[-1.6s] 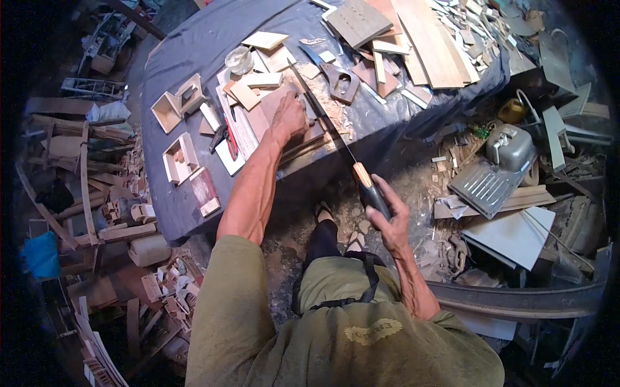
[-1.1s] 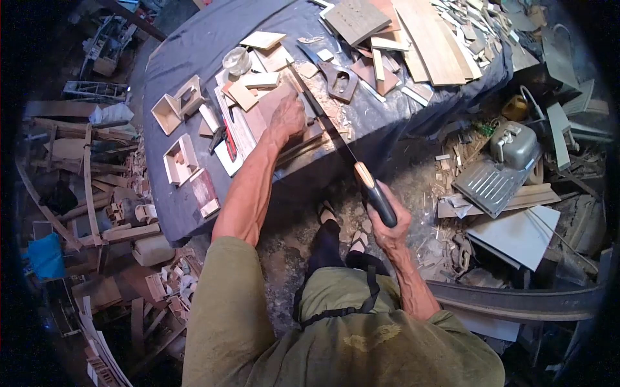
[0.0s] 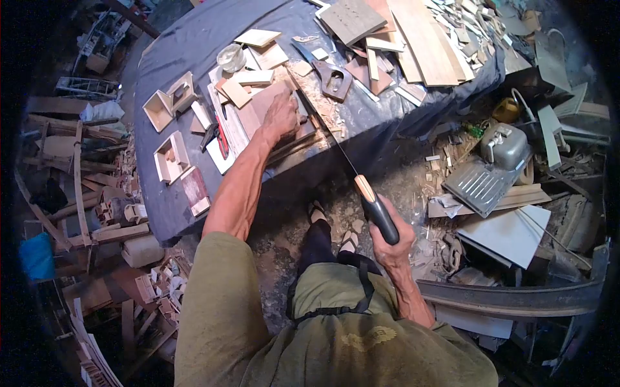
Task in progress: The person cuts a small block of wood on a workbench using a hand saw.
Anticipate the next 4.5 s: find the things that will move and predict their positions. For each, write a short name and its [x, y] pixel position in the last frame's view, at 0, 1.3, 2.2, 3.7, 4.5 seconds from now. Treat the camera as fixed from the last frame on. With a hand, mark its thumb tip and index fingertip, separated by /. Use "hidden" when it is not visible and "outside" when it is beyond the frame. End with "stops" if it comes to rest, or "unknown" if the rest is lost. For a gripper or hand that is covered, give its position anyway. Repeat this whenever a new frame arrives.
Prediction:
left hand: [301, 119]/[293, 105] [299, 118]/[293, 101] [301, 116]/[292, 104] [295, 115]/[291, 104] [289, 97]/[286, 89]
right hand: [375, 224]/[383, 195] [380, 237]/[389, 212] [378, 233]/[386, 207] [375, 219]/[382, 189] [372, 236]/[385, 209]

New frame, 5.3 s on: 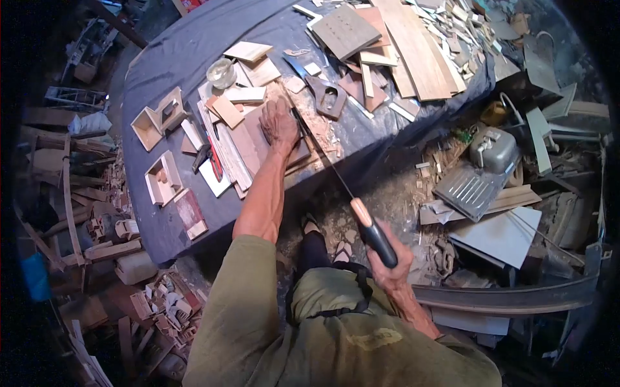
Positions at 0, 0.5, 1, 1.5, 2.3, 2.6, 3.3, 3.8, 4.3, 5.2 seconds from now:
hand saw with black and orange handle: [345, 186] [340, 181] [346, 186] [348, 191] [341, 179] [339, 173] [340, 176] [335, 170] [345, 181] [345, 169]
right hand: [372, 246]/[378, 219] [365, 245]/[371, 217] [366, 244]/[376, 216] [371, 247]/[378, 220] [367, 239]/[371, 214] [367, 233]/[370, 207] [368, 234]/[371, 208] [364, 226]/[365, 198] [373, 245]/[377, 217] [373, 232]/[377, 202]

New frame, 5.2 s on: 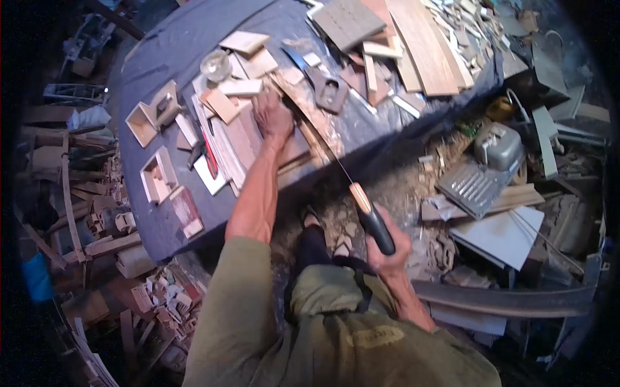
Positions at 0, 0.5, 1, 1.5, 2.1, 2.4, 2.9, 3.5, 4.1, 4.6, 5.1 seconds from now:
hand saw with black and orange handle: [345, 171] [344, 182] [361, 183] [339, 164] [337, 165] [335, 165] [334, 167] [332, 157] [327, 157] [331, 164] [332, 164]
right hand: [372, 238]/[377, 208] [369, 244]/[377, 217] [380, 248]/[394, 220] [365, 225]/[373, 194] [360, 216]/[365, 187] [358, 219]/[364, 191] [356, 220]/[359, 192] [360, 215]/[363, 184] [353, 212]/[358, 183] [358, 224]/[363, 194] [361, 230]/[368, 202]

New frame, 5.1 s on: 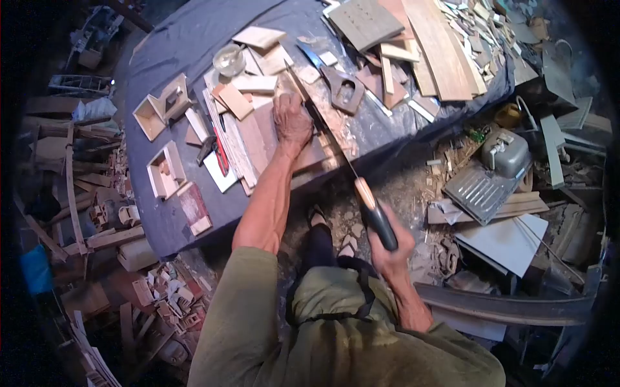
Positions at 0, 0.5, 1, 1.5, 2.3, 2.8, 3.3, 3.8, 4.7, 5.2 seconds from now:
hand saw with black and orange handle: [352, 167] [353, 168] [353, 170] [355, 176] [359, 183] [349, 170] [353, 176] [357, 184] [363, 200] [353, 177]
right hand: [377, 234]/[386, 207] [380, 239]/[386, 210] [378, 233]/[384, 204] [378, 241]/[384, 213] [382, 244]/[391, 218] [369, 228]/[377, 200] [374, 238]/[382, 213] [376, 242]/[387, 217] [384, 262]/[393, 239] [372, 237]/[380, 210]

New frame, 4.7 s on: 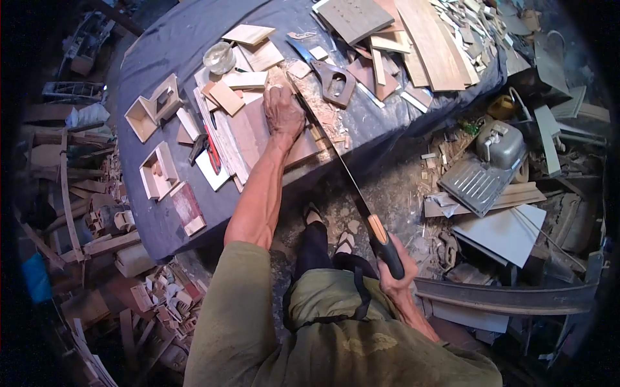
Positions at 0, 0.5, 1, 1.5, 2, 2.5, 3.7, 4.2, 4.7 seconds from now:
hand saw with black and orange handle: [358, 192] [347, 168] [344, 166] [356, 191] [352, 177] [342, 157] [349, 173] [356, 191] [357, 186]
right hand: [383, 255]/[390, 231] [369, 229]/[376, 201] [365, 224]/[373, 197] [376, 249]/[384, 226] [375, 240]/[382, 214] [363, 216]/[369, 188] [371, 234]/[376, 209] [378, 255]/[387, 231] [379, 248]/[387, 225]

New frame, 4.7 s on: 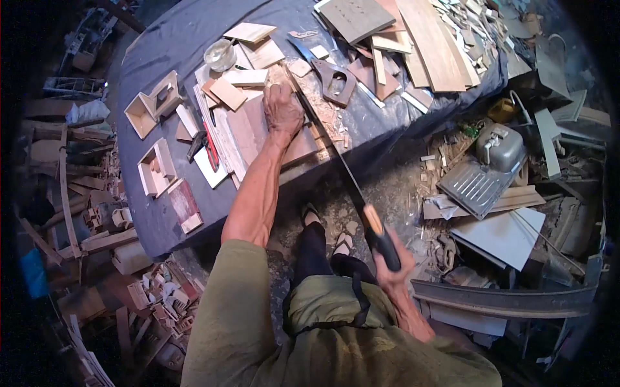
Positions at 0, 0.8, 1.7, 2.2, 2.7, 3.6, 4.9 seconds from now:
hand saw with black and orange handle: [356, 185] [354, 179] [346, 168] [362, 195] [346, 158] [364, 193] [349, 175]
right hand: [377, 248]/[386, 225] [378, 250]/[386, 221] [372, 233]/[378, 201] [390, 255]/[397, 225] [373, 224]/[377, 192] [388, 259]/[397, 227] [372, 242]/[383, 208]

